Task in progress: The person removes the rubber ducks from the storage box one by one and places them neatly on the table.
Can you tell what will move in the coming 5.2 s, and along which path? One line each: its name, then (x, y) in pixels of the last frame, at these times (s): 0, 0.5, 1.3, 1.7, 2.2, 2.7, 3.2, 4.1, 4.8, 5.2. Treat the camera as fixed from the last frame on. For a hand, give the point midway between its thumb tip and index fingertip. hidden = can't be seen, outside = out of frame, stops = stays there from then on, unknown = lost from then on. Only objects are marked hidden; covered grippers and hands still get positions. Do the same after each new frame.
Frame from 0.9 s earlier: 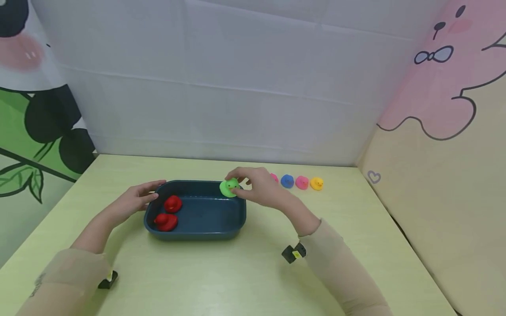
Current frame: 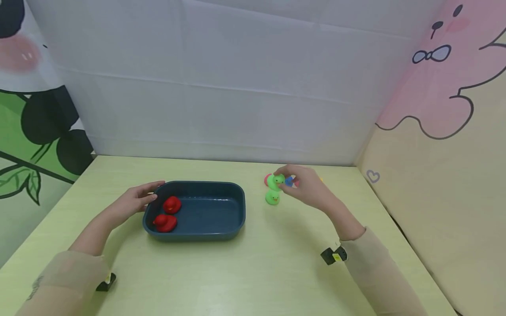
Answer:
green rubber duck: (276, 182) (289, 188) (290, 197) stops
right hand: (269, 181) (282, 187) (283, 195) (282, 197) (282, 196) (277, 187) (262, 177) (207, 187) (178, 201) (167, 209)

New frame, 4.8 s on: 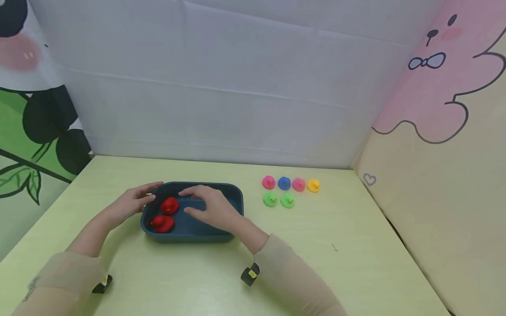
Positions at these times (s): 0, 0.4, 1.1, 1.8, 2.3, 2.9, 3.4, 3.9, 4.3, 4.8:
red rubber duck: (163, 224) (163, 224) (163, 224) (161, 223) (161, 224) (169, 223) (182, 210) (192, 200) (202, 192) (219, 184)
right hand: (177, 202) (165, 210) (156, 221) (154, 221) (155, 221) (163, 218) (172, 208) (183, 198) (192, 191) (210, 184)

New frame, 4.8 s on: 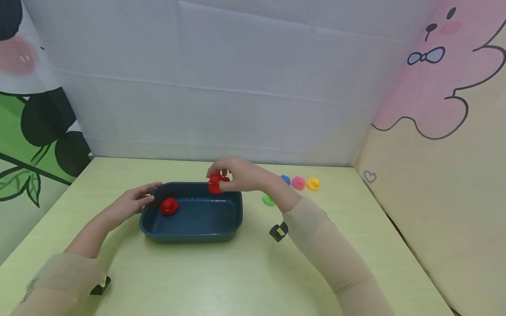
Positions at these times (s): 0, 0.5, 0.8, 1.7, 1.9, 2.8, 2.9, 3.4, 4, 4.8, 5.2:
red rubber duck: (217, 183) (235, 181) (246, 180) (287, 176) (295, 178) (311, 188) (311, 190) (310, 195) (305, 200) stops
right hand: (208, 183) (226, 181) (238, 179) (280, 177) (290, 179) (306, 188) (306, 190) (305, 196) (298, 200) stops

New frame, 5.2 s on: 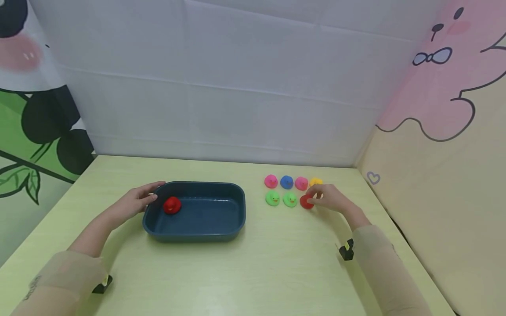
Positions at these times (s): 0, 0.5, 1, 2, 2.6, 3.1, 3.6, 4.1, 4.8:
right hand: (300, 199) (299, 198) (299, 199) (294, 186) (280, 179) (260, 179) (236, 182) (210, 184) (178, 189)

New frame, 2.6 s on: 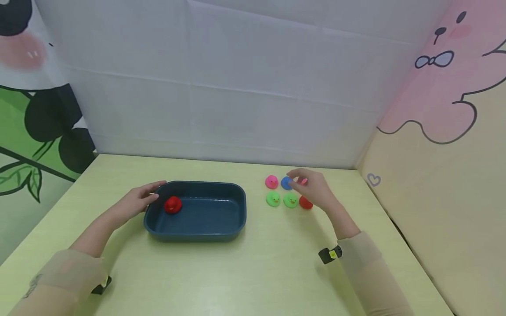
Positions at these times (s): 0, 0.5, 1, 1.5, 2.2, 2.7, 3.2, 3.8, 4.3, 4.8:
right hand: (281, 180) (261, 180) (237, 182) (212, 184) (179, 189) (172, 194) (172, 198) (166, 205) (168, 207) (170, 209)

